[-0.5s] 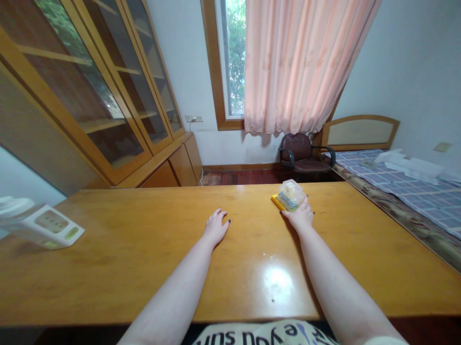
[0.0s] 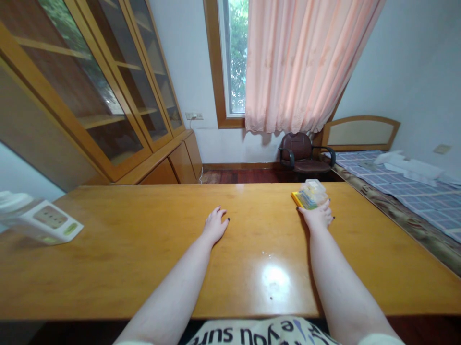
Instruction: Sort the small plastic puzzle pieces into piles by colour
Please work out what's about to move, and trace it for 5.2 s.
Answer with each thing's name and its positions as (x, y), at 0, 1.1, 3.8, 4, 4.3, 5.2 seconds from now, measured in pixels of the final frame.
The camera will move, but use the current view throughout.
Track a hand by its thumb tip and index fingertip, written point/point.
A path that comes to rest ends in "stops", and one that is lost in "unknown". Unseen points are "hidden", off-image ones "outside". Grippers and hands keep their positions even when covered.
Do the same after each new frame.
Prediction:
flat yellow puzzle box: (298, 200) (308, 206) (308, 206) (308, 206) (300, 202) (251, 220)
small clear plastic case: (313, 185) (313, 184) (313, 184) (313, 184) (313, 184) (253, 198)
clear plastic case for white pieces: (314, 192) (315, 191) (315, 191) (315, 191) (314, 191) (254, 203)
clear plastic case for blue pieces: (310, 197) (312, 198) (312, 198) (312, 198) (310, 198) (252, 212)
clear plastic case for green pieces: (307, 202) (309, 203) (309, 203) (309, 203) (307, 202) (252, 216)
left hand: (227, 219)/(226, 212) (246, 218)/(239, 207) (242, 218)/(238, 209) (242, 218)/(237, 209) (242, 218)/(237, 209) (238, 209)/(236, 199)
right hand: (298, 208)/(331, 201) (251, 216)/(257, 205) (369, 190)/(378, 183) (312, 203)/(342, 200) (302, 207)/(331, 200) (260, 228)/(258, 200)

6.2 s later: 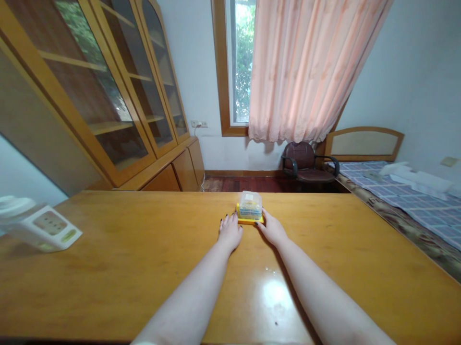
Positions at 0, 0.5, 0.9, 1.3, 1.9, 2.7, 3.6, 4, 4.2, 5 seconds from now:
small clear plastic case: (249, 197) (247, 198) (257, 226) (251, 229) (252, 226) (252, 225) (253, 226) (255, 230) (253, 225) (252, 226)
left hand: (240, 228)/(237, 214) (242, 232)/(240, 217) (246, 229)/(240, 217) (242, 229)/(238, 215) (240, 222)/(238, 212) (249, 225)/(247, 217) (252, 225)/(251, 218) (252, 225)/(248, 215) (253, 233)/(251, 216) (250, 225)/(247, 211)
right hand: (257, 224)/(260, 208) (251, 201)/(251, 190) (263, 227)/(262, 220) (255, 231)/(254, 226) (256, 229)/(255, 224) (256, 229)/(250, 223) (257, 232)/(254, 220) (262, 225)/(260, 215) (261, 227)/(256, 219) (253, 236)/(253, 217)

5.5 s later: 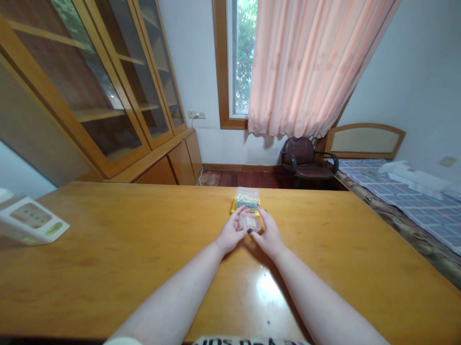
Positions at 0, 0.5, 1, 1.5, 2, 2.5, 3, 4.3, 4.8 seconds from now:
small clear plastic case: (250, 222) (248, 221) (282, 203) (279, 211) stops
clear plastic case for white pieces: (248, 196) (248, 196) (248, 196) (248, 196) (248, 196) (247, 197) (247, 202) (245, 221) (247, 222)
left hand: (251, 230)/(246, 207) (247, 227)/(245, 210) (256, 240)/(256, 218) (261, 251)/(257, 228) (258, 243)/(258, 225) (246, 210)/(244, 196) (240, 208)/(244, 200) (252, 223)/(247, 215) (250, 222)/(245, 221)
right hand: (252, 229)/(255, 210) (254, 227)/(255, 210) (279, 211)/(289, 204) (282, 214)/(287, 210) (257, 224)/(255, 225) (261, 218)/(257, 216) (260, 219)/(259, 210) (254, 226)/(245, 218) (256, 224)/(252, 227)

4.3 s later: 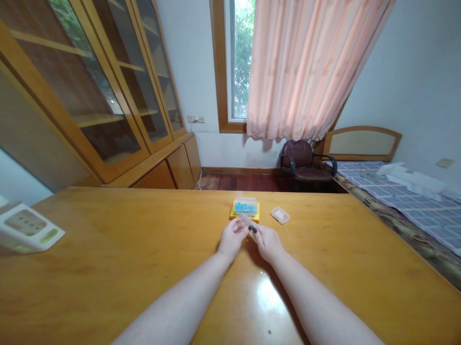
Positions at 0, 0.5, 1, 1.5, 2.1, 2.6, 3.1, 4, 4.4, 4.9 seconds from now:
clear plastic case for white pieces: (244, 225) (247, 226) (248, 229) (244, 223) (245, 220) (245, 224) (245, 223) (206, 209) (209, 211) (209, 211)
left hand: (251, 227)/(247, 219) (250, 225)/(245, 225) (251, 227)/(244, 219) (246, 232)/(242, 212) (247, 229)/(238, 208) (251, 234)/(243, 212) (244, 226)/(237, 209) (210, 212)/(194, 203) (239, 226)/(232, 204) (237, 224)/(232, 205)
right hand: (254, 230)/(245, 222) (256, 228)/(251, 231) (262, 222)/(257, 226) (260, 224)/(254, 221) (252, 232)/(249, 219) (253, 237)/(246, 218) (274, 217)/(283, 207) (261, 220)/(265, 207) (252, 229)/(259, 207) (253, 228)/(255, 209)

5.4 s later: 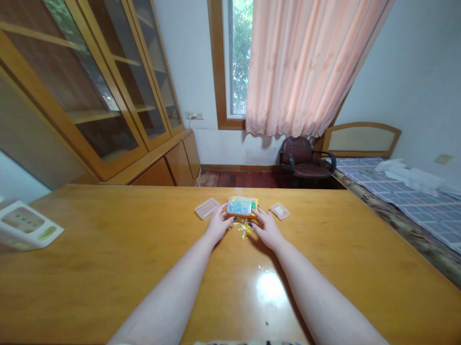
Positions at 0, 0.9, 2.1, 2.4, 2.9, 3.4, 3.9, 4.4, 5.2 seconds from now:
clear plastic case for blue pieces: (240, 206) (243, 220) (245, 225) (245, 225) (240, 222) (242, 222) (244, 224) (244, 221) (241, 217)
left hand: (235, 217)/(230, 203) (242, 225)/(236, 207) (247, 223)/(239, 215) (246, 222)/(237, 211) (243, 222)/(236, 206) (246, 229)/(244, 208) (248, 233)/(248, 213) (243, 222)/(235, 205) (238, 221)/(233, 212)
right hand: (252, 224)/(250, 209) (252, 226)/(251, 212) (255, 222)/(249, 224) (256, 220)/(250, 220) (254, 220)/(248, 219) (256, 221)/(249, 217) (257, 220)/(251, 215) (244, 237)/(245, 212) (249, 229)/(248, 213)

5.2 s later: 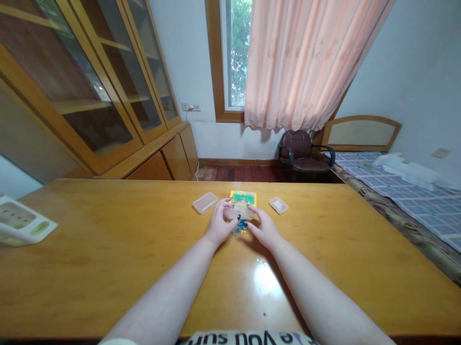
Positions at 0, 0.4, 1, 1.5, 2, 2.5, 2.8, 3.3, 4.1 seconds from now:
clear plastic case for blue pieces: (239, 212) (205, 199) stops
clear plastic case for green pieces: (243, 199) (243, 199) (243, 199) (240, 201) (241, 205) (241, 202) (243, 209) (240, 217) (247, 222)
left hand: (236, 216)/(231, 207) (209, 204)/(199, 196) (240, 222)/(237, 203) (236, 216)/(230, 198) (232, 212)/(229, 201) (234, 211)/(233, 199) (239, 220)/(239, 211) (240, 217)/(237, 202) (247, 220)/(242, 202)
right hand: (247, 223)/(246, 208) (254, 213)/(249, 219) (250, 216)/(255, 200) (249, 217)/(252, 202) (251, 215)/(254, 202) (250, 217)/(252, 200) (256, 210)/(251, 204) (247, 223)/(243, 209) (257, 217)/(250, 211)

